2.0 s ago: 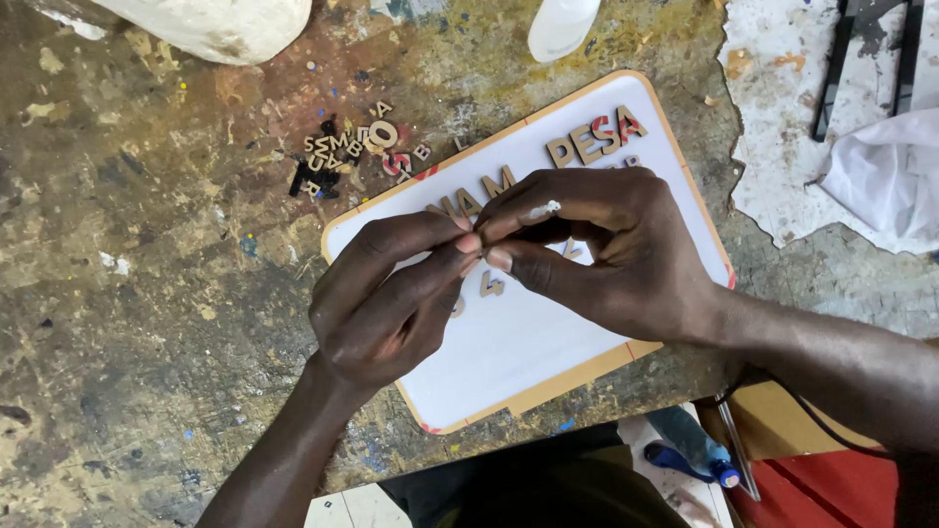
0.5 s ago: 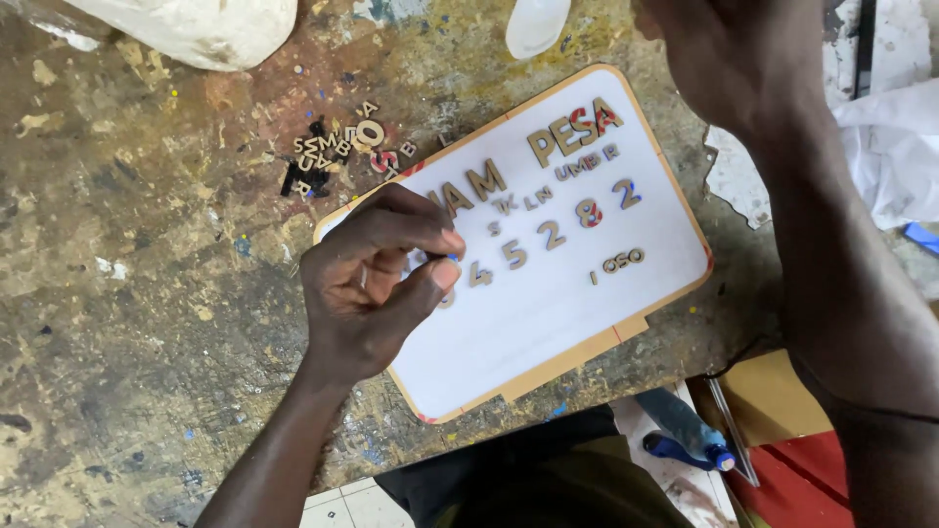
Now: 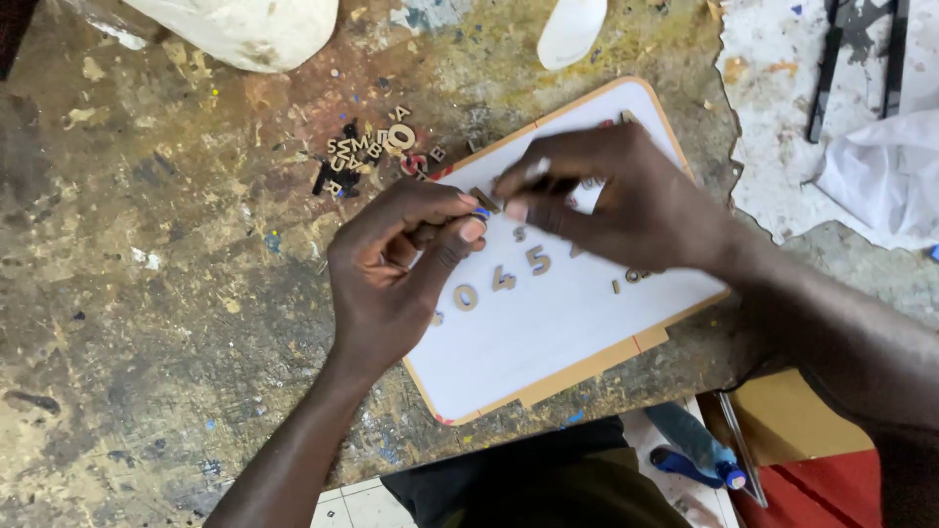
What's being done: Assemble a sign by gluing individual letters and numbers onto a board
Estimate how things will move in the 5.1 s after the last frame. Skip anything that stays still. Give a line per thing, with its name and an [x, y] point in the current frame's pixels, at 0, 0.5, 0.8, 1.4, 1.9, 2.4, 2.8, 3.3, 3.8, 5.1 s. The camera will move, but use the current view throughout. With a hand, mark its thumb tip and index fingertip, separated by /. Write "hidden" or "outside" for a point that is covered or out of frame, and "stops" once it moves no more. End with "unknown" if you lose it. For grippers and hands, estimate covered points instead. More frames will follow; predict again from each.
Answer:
white plastic glue bottle: [571, 31] [571, 31] [571, 31] [561, 53] [582, 59] [568, 97] [563, 103] [559, 109] stops
small wooden letter D: [481, 214] [494, 223] [499, 228] [477, 224] [447, 196] [443, 189] [443, 186] [444, 189] [448, 192] [452, 191]
left hand: [475, 228]/[469, 207] [480, 238]/[484, 216] [487, 243]/[486, 224] [468, 224]/[466, 227] [441, 203]/[437, 201] [434, 196]/[431, 190] [436, 194]/[431, 190] [440, 196]/[437, 197] [445, 200]/[442, 200] [448, 198]/[444, 203]
right hand: [512, 198]/[506, 191] [504, 231]/[504, 224] [506, 238]/[512, 235] [573, 59]/[645, 72] [594, 65]/[612, 31] [558, 112]/[585, 111] [546, 122]/[577, 124] [547, 126]/[580, 128] [544, 126]/[581, 129] [545, 133]/[582, 139]

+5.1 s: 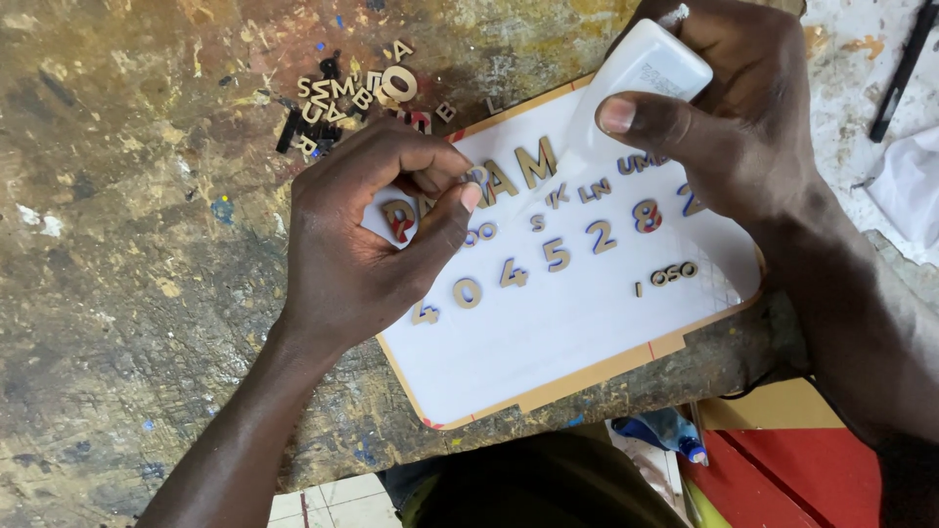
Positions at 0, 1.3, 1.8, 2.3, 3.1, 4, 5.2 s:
white plastic glue bottle: [640, 82] [641, 69] outside [591, 26] stops
small wooden letter D: [475, 175] [481, 177] [494, 190] [498, 203] [507, 217] [500, 230] [492, 231]
left hand: [469, 184]/[463, 190] [473, 186]/[467, 188] [476, 201]/[477, 198] [487, 209]/[484, 212] [504, 216]/[490, 220] [471, 218]/[477, 219] [463, 217]/[467, 217]
right hand: [599, 105]/[637, 115] [604, 84]/[657, 96] [641, 23]/[698, 1] unknown

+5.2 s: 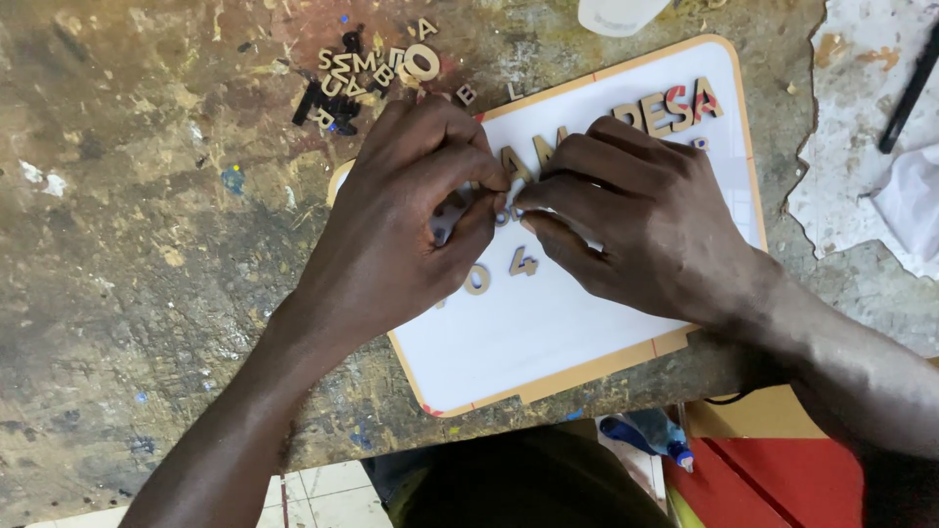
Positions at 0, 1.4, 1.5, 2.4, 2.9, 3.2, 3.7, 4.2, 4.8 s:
left hand: [485, 197]/[491, 196] [480, 197]/[494, 194] [482, 196]/[493, 194] [478, 204]/[506, 208] [476, 202]/[506, 208] [477, 202]/[506, 211] [475, 201]/[503, 213] [477, 202]/[499, 217] [479, 206]/[500, 209]

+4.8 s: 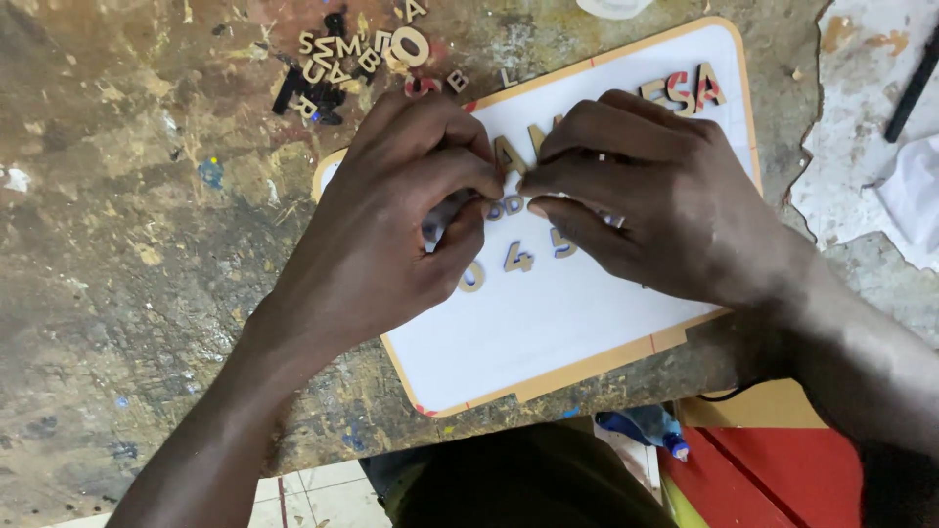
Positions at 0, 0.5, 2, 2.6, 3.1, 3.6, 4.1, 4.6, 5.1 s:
small wooden letter D: [514, 204] [505, 209] [506, 215] [488, 242] stops
small wooden letter S: hidden hidden hidden hidden [547, 214] [516, 256] [510, 250] [506, 253] [502, 251]
white sign board with tan border: [550, 224] [550, 224] [550, 224] [550, 224] [552, 232] [525, 288] [524, 284] stops
left hand: [470, 202]/[492, 206] [459, 201]/[478, 201] [466, 203]/[477, 203] [481, 192]/[488, 195] [539, 302]/[537, 161] [500, 327]/[510, 189] [503, 329]/[509, 202] stops
right hand: [531, 194]/[531, 188] [513, 203]/[514, 202] [533, 215]/[507, 204] [566, 194]/[563, 197] [554, 208]/[565, 193] [516, 255]/[537, 241] [513, 252]/[526, 237] [514, 257]/[519, 251] [509, 257]/[515, 244]

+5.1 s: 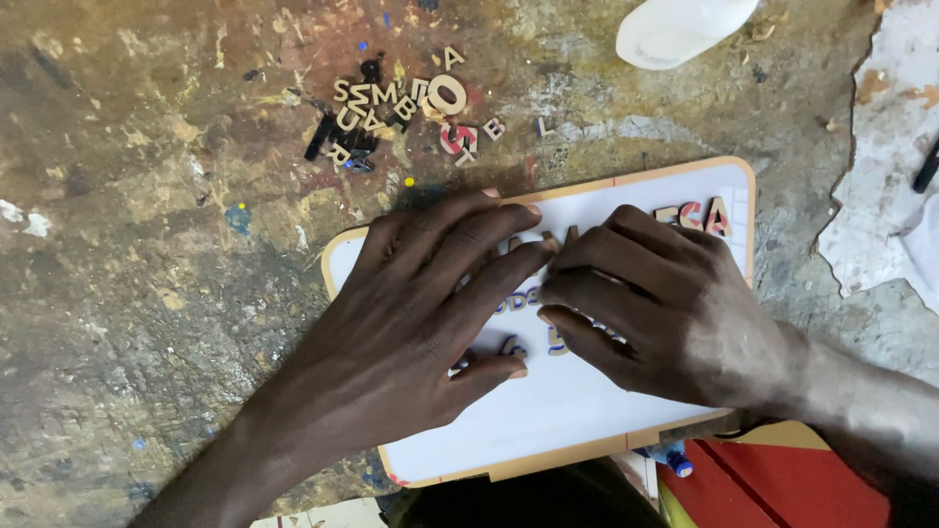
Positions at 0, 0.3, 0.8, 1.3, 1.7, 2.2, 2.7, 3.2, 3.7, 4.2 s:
left hand: [524, 370]/[545, 248] [524, 371]/[541, 252] [523, 368]/[539, 256] [522, 366]/[538, 256] [521, 368]/[540, 257] [523, 362]/[539, 259] [523, 364]/[535, 262] stops

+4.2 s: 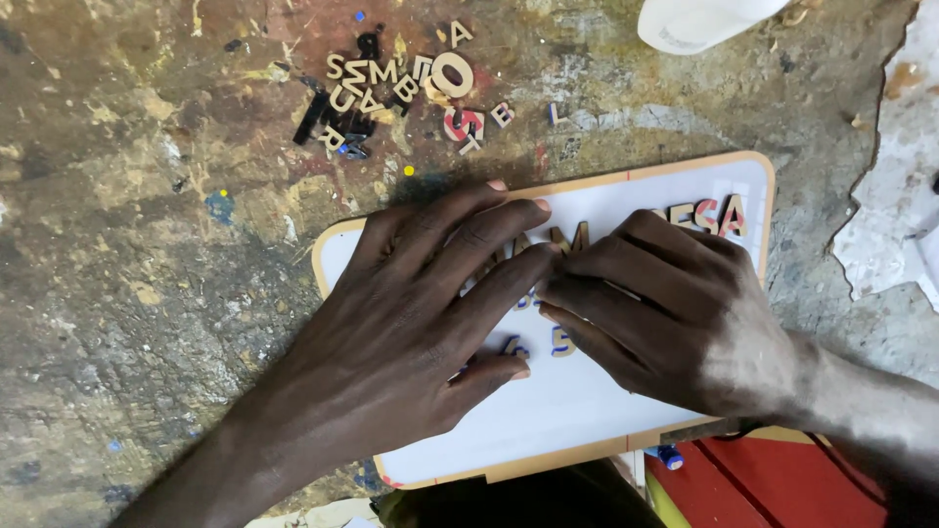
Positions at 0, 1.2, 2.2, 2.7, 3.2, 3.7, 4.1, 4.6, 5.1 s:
small wooden letter S: hidden hidden hidden [547, 300] [634, 325] [700, 304] [665, 304] [665, 324] [650, 346]
left hand: [529, 363]/[542, 259] [529, 368]/[542, 258] [532, 366]/[541, 259] [531, 369]/[548, 257] [620, 340]/[621, 317] [666, 288]/[664, 262] [642, 292]/[637, 261] [649, 322]/[631, 276] [639, 338]/[622, 292]
right hand: [548, 307]/[559, 291] [549, 310]/[552, 293] [550, 309]/[555, 292] [557, 309]/[567, 292] [641, 317]/[644, 308] [740, 316]/[733, 299] [694, 318]/[679, 295] [694, 332]/[668, 308] [665, 357]/[661, 341]

